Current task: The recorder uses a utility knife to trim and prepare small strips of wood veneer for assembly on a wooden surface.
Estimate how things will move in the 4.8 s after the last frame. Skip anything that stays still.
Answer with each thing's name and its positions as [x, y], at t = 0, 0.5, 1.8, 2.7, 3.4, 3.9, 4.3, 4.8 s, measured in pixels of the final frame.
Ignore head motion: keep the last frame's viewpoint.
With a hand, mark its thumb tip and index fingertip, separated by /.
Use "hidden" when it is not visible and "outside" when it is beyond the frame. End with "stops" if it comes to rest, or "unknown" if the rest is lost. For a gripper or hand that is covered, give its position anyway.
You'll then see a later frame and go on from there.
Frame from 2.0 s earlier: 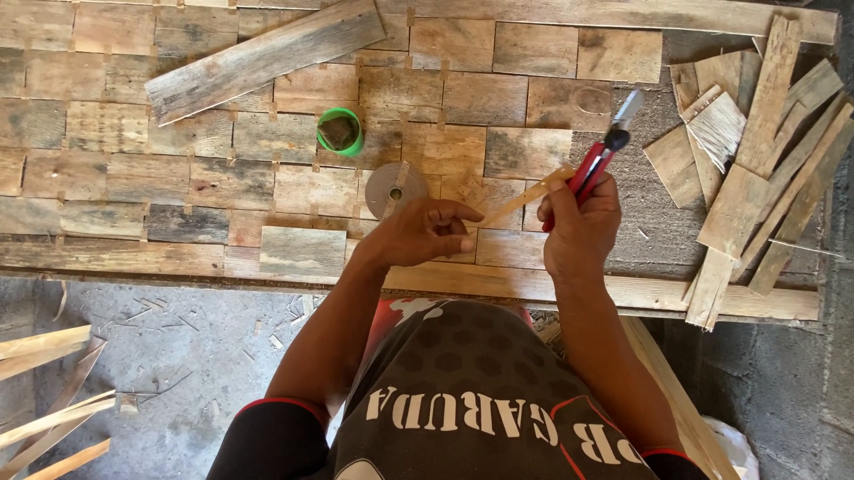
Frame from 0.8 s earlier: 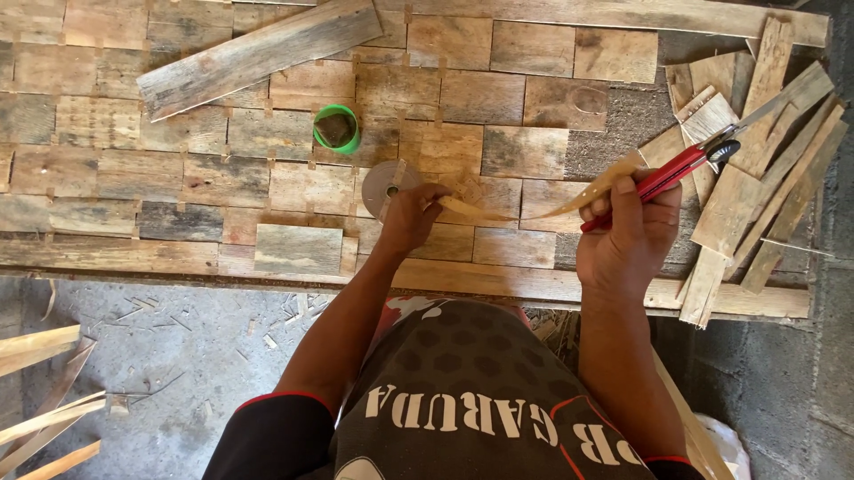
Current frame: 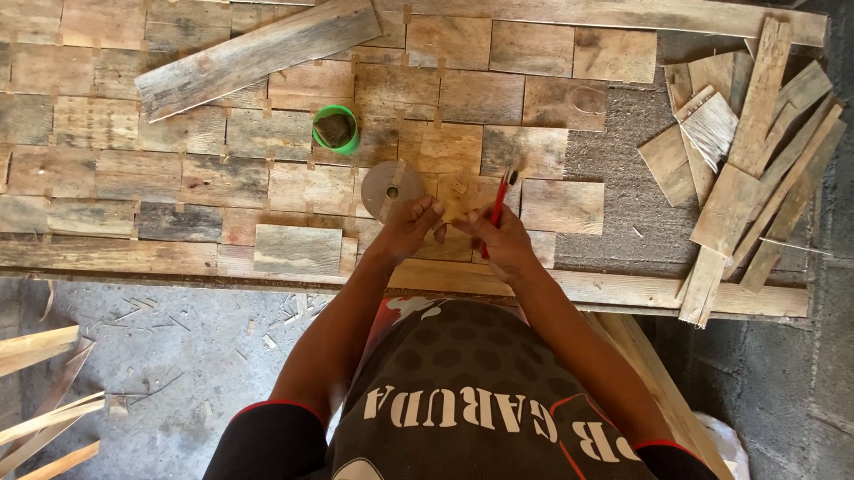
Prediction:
red utility knife: [499, 207] [551, 188] [531, 188] [508, 174] [504, 214] [498, 213] stops
strip of brown paper tape: [452, 213] [485, 220] [474, 209] [464, 223] [447, 246] stops
left hand: [442, 203]/[442, 223] [417, 233]/[412, 244] [464, 215]/[469, 215] [469, 219]/[460, 216] [457, 210]/[463, 189] stops
right hand: [473, 215]/[481, 216] [514, 202]/[526, 204] [495, 204]/[506, 202] [479, 201]/[489, 198] [520, 223]/[518, 210] [516, 223]/[514, 209] stops

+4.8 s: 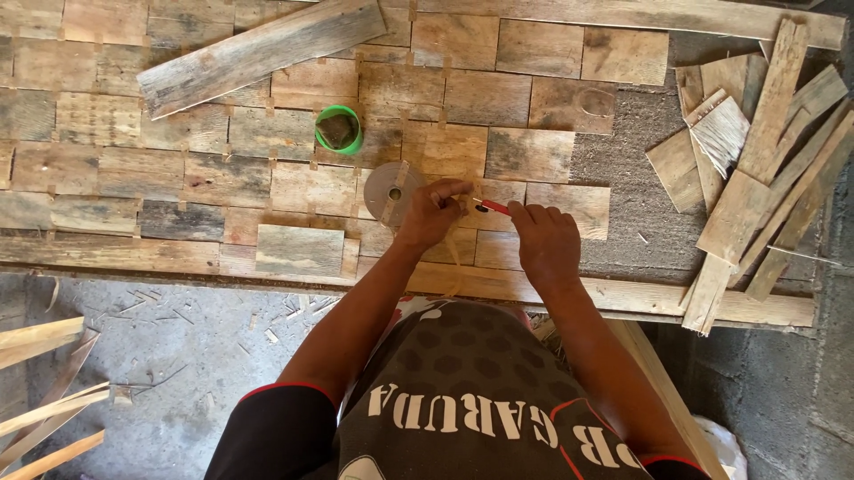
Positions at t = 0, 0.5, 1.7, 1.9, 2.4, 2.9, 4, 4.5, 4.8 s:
red utility knife: [496, 208] [498, 214] [504, 207] [500, 203] [500, 203] [496, 203] [520, 207] stops
strip of brown paper tape: [452, 247] [454, 248] [457, 244] [455, 239] [456, 239] [452, 240] [463, 232] stops
left hand: [465, 203]/[471, 184] [471, 201]/[471, 172] [467, 199]/[476, 176] [466, 198]/[475, 174] [467, 196]/[477, 173] [462, 198]/[475, 171] [464, 190]/[470, 156] [473, 188]/[472, 180] [470, 191]/[475, 163]
right hand: [520, 222]/[514, 203] [523, 230]/[515, 214] [526, 219]/[522, 203] [519, 215]/[516, 200] [518, 213]/[516, 200] [517, 213]/[515, 198] [539, 219]/[540, 208] [543, 222]/[548, 206] [539, 220]/[541, 202]

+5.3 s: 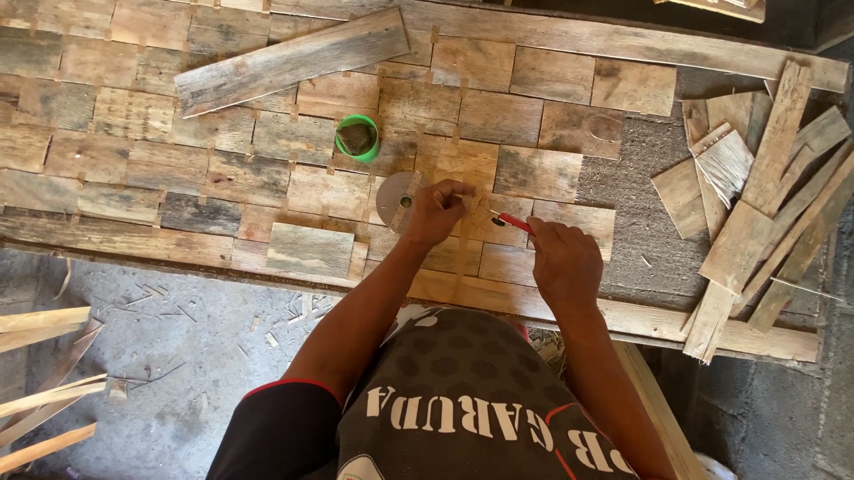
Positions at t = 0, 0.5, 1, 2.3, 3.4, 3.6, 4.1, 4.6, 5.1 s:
red utility knife: [514, 221] [505, 218] [504, 218] [525, 227] [511, 221] [508, 218] [505, 217] [496, 220] [519, 224]
right hand: [531, 235]/[532, 218] [523, 231]/[523, 215] [523, 229]/[521, 215] [544, 241]/[545, 230] [529, 236]/[530, 219] [526, 233]/[527, 215] [523, 230]/[523, 215] [521, 233]/[513, 216] [538, 237]/[538, 228]

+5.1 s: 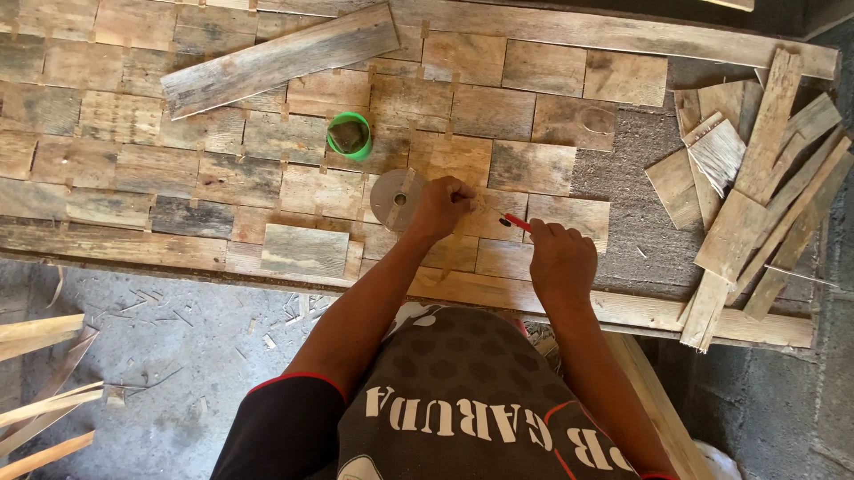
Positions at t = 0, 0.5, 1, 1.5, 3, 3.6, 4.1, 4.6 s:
red utility knife: [516, 221] [510, 222] [501, 218] [497, 217] [513, 216] [508, 212] [506, 212] [494, 215]
left hand: [474, 204]/[470, 196] [471, 211]/[472, 199] [469, 214]/[477, 192] [471, 215]/[479, 192] [477, 201]/[472, 183] [470, 208]/[484, 187] stops
right hand: [535, 233]/[535, 225] [529, 235]/[528, 219] [519, 229]/[519, 213] [519, 228]/[517, 214] [532, 230]/[532, 214] [528, 225]/[527, 210] [527, 223]/[524, 208] [521, 230]/[512, 214]

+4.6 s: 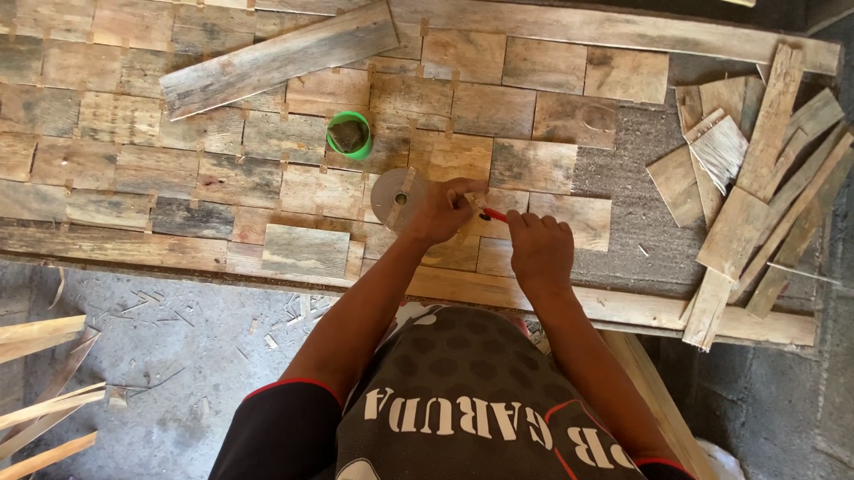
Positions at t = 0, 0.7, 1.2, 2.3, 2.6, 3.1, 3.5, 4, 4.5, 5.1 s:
red utility knife: [495, 215] [518, 221] [523, 221] [529, 215] [525, 213] [533, 213] [517, 216] [509, 211] [507, 209] [502, 211]
strip of brown paper tape: [459, 236] [458, 235] [458, 235] [457, 225] [449, 222] [447, 227] [443, 226] [454, 212] [457, 210] [468, 205]
left hand: [472, 206]/[486, 185] [464, 194]/[471, 162] [466, 189]/[477, 163] [465, 189]/[460, 186] [459, 181]/[457, 178] [465, 193]/[464, 171] [461, 196]/[466, 180] [470, 202]/[475, 186] [471, 205]/[479, 181] [476, 207]/[486, 187]
right hand: [522, 230]/[513, 213] [538, 233]/[538, 222] [539, 235]/[543, 222] [544, 232]/[549, 215] [539, 228]/[540, 213] [542, 224]/[544, 210] [535, 229]/[536, 214] [530, 223]/[528, 207] [529, 223]/[525, 207] [526, 224]/[520, 209]

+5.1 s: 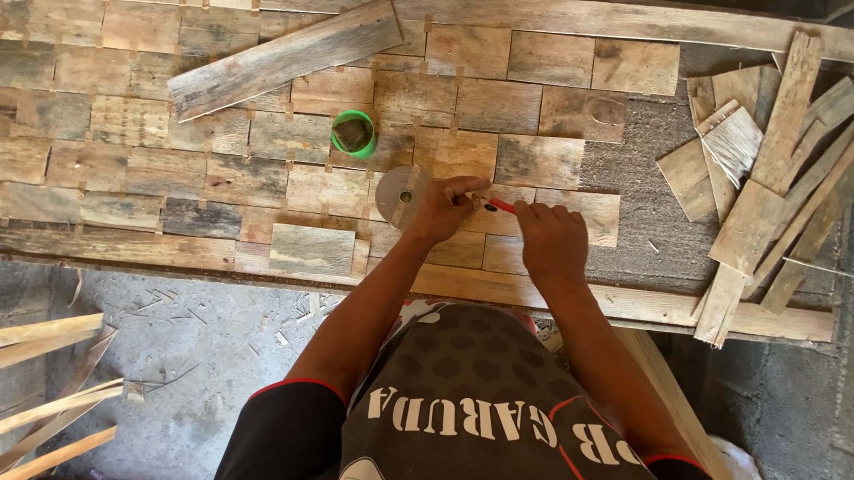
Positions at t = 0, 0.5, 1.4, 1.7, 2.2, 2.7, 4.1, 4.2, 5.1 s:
red utility knife: [503, 205] [520, 211] [518, 200] [511, 198] [502, 199] [499, 198] [530, 214] [528, 213] [552, 207]
strip of brown paper tape: [470, 201] [471, 194] [457, 180] [463, 187] [462, 190] [464, 191] [391, 173] [372, 171] [476, 188]
left hand: [477, 203]/[488, 182] [474, 193]/[474, 188] [473, 188]/[470, 166] [467, 188]/[470, 174] [470, 196]/[476, 176] [470, 196]/[477, 177] [391, 140]/[387, 117] [371, 136]/[362, 112] [482, 193]/[484, 171]
right hand: [528, 218]/[521, 203] [543, 226]/[538, 214] [539, 215]/[539, 199] [532, 211]/[531, 195] [520, 211]/[520, 194] [519, 211]/[517, 196] [546, 228]/[549, 215] [545, 227]/[548, 214] [564, 224]/[570, 208]

